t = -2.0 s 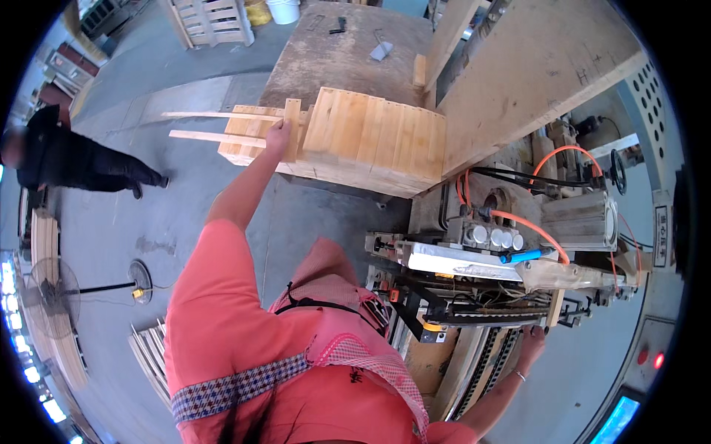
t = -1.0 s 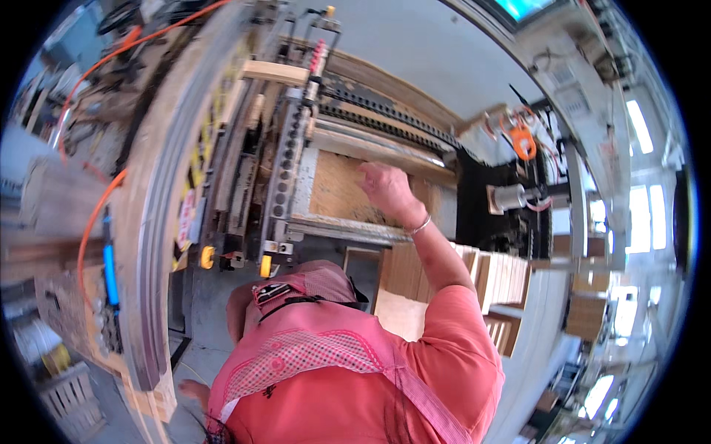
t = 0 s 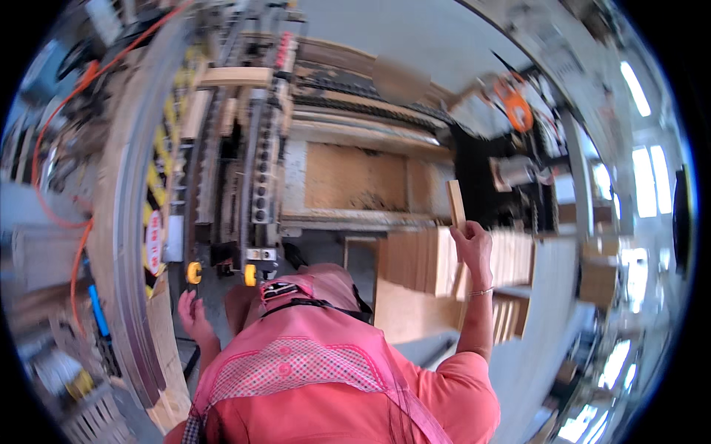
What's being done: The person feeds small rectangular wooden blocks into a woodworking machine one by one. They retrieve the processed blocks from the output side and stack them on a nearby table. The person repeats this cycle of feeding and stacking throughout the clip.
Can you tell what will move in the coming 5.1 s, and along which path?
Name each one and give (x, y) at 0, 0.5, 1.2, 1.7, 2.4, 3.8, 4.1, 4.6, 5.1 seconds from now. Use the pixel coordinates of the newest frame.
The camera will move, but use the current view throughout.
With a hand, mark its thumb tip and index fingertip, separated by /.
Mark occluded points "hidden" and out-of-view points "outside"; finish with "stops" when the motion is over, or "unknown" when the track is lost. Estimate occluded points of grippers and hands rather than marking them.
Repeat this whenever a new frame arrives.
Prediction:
small wooden block: (235, 77) (235, 77) (267, 186) (237, 233) (234, 229) stops
small wooden block: (457, 209) (239, 74) (279, 173) (239, 77) (232, 80) stops
left hand: (196, 302)/(185, 291) (218, 289)/(211, 279) (282, 183)/(273, 168) (245, 225)/(245, 217) (245, 229)/(243, 219) (244, 228)/(243, 218) (245, 231)/(244, 218) (242, 228)/(245, 219) (247, 225)/(250, 222)
right hand: (455, 229)/(463, 230) (257, 83)/(261, 70) (303, 186)/(291, 171) (254, 87)/(259, 76) (239, 89)/(250, 76) (230, 88)/(240, 78) (228, 89)/(239, 78) (228, 89)/(238, 78) (236, 86)/(242, 73)

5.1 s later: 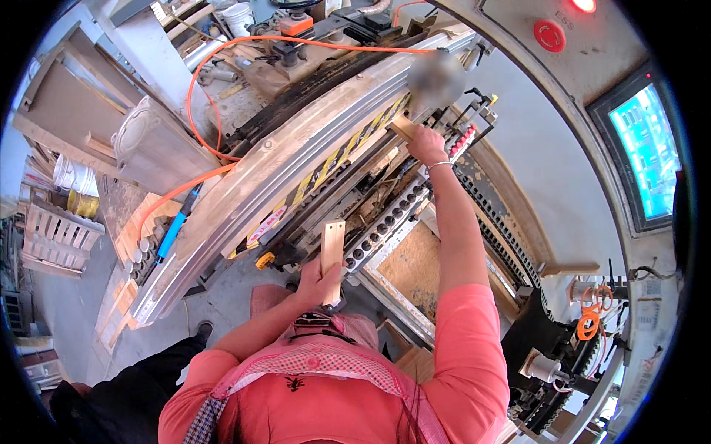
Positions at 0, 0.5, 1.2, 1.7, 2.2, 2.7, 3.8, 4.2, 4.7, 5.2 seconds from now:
small wooden block: (331, 262) (337, 266) (335, 265) (335, 267) (334, 266) (334, 266) (334, 269) (328, 264) (146, 312) (142, 260)
left hand: (338, 265)/(342, 264) (342, 271)/(344, 268) (338, 271)/(343, 269) (341, 271)/(341, 268) (341, 270)/(341, 269) (339, 270)/(341, 269) (339, 274)/(341, 272) (332, 273)/(337, 265) (142, 312)/(147, 308) (141, 258)/(145, 253)
right hand: (408, 143)/(420, 134) (408, 144)/(420, 134) (408, 145)/(419, 136) (409, 143)/(418, 136) (408, 144)/(419, 135) (411, 149)/(415, 143) (406, 144)/(408, 143) (401, 145)/(411, 137) (402, 181)/(415, 166) (432, 305)/(444, 294)

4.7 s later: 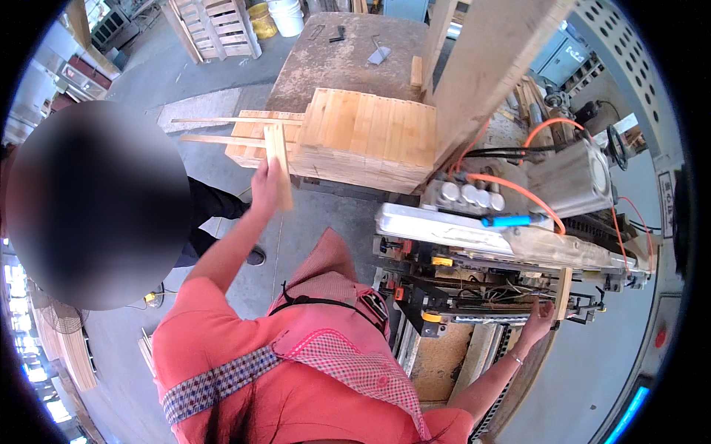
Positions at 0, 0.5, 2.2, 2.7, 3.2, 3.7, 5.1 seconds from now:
small wooden block: (278, 165) (299, 117) hidden hidden hidden hidden hidden
small wooden block: (563, 293) (563, 293) (563, 293) (563, 295) (497, 316) (481, 310) (483, 310)
small wooden block: hidden hidden (563, 294) (561, 293) (555, 298) (557, 275) (559, 274)
left hand: (277, 162)/(281, 163) (295, 115)/(301, 115) (457, 310)/(463, 309) (486, 317)/(492, 310) (486, 318)/(492, 309) (475, 305)/(475, 306) (477, 307)/(476, 305)
right hand: (538, 302)/(550, 301) (475, 388)/(483, 388) (553, 311)/(558, 314) (547, 313)/(553, 312) (540, 319)/(550, 316) (545, 289)/(554, 291) (551, 282)/(557, 287)

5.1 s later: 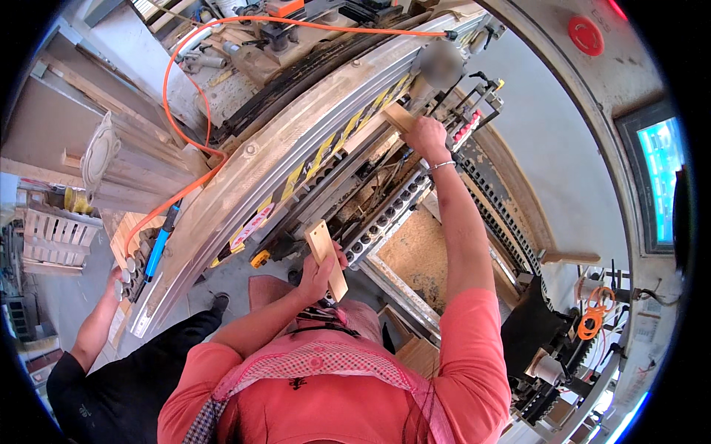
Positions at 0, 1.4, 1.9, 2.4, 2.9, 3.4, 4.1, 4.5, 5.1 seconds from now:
small wooden block: (327, 261) (333, 262) (339, 260) (350, 258) (343, 250) (344, 253) (344, 253) (346, 251) (352, 247)
left hand: (332, 255)/(338, 249) (333, 252)/(344, 251) (346, 258)/(345, 251) (357, 261)/(355, 254) (352, 260)/(346, 246) (353, 261)/(346, 250) (352, 262)/(345, 248) (354, 264)/(346, 248) (362, 260)/(354, 245)
right hand: (404, 136)/(418, 131) (401, 134)/(414, 132) (403, 135)/(418, 128) (407, 134)/(422, 128) (401, 135)/(417, 128) (401, 134)/(415, 129) (411, 130)/(423, 128) (408, 130)/(421, 126) (412, 124)/(427, 120)

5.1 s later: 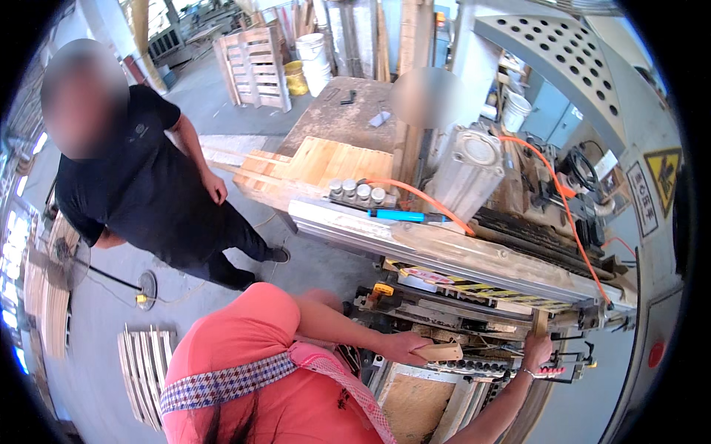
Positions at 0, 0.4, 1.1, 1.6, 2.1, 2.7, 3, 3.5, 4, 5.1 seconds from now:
small wooden block: (434, 353) (438, 353) (264, 225) (297, 169) (308, 171) hidden hidden hidden hidden (292, 161)
small wooden block: hidden hidden hidden hidden hidden hidden hidden outside outside (354, 314)
left hand: (423, 365)/(429, 353) (428, 364)/(433, 354) (274, 231)/(272, 225) (299, 163)/(300, 166) (312, 173)/(318, 173) (294, 237)/(296, 236) (355, 277)/(362, 279) (366, 303)/(372, 307) (360, 308)/(368, 312) (292, 175)/(298, 170)
right hand: (532, 332)/(540, 340) (535, 332)/(542, 338) (535, 342)/(548, 343) (493, 394)/(500, 399) (449, 431)/(451, 439) (422, 395)/(431, 397) (383, 410)/(387, 416) outside outside (348, 329)/(365, 322)

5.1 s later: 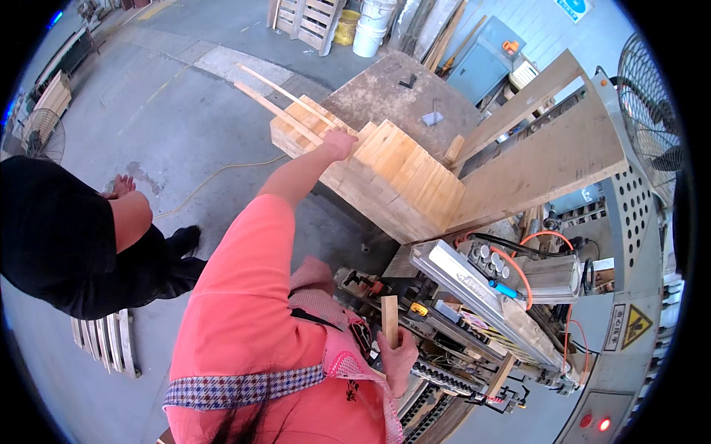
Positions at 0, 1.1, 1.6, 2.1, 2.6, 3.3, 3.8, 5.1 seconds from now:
small wooden block: (501, 375) (501, 375) (501, 375) (501, 375) (501, 375) (503, 362) (463, 374) (432, 359)
small wooden block: (390, 322) (395, 317) (391, 309) (418, 367) (501, 374) (502, 363) (458, 380) (498, 363)
left hand: (347, 146)/(353, 143) (355, 147)/(355, 147) (338, 157)/(345, 157) (360, 290)/(364, 290) (417, 366)/(420, 367) (413, 359)/(416, 360) (442, 381)/(449, 377) (413, 365)/(425, 361)
right hand: (382, 335)/(398, 331) (386, 329)/(400, 328) (383, 323)/(397, 320) (408, 380)/(421, 383) (492, 377)/(494, 385) (491, 371)/(495, 375) (446, 393)/(451, 392) (488, 369)/(493, 374)

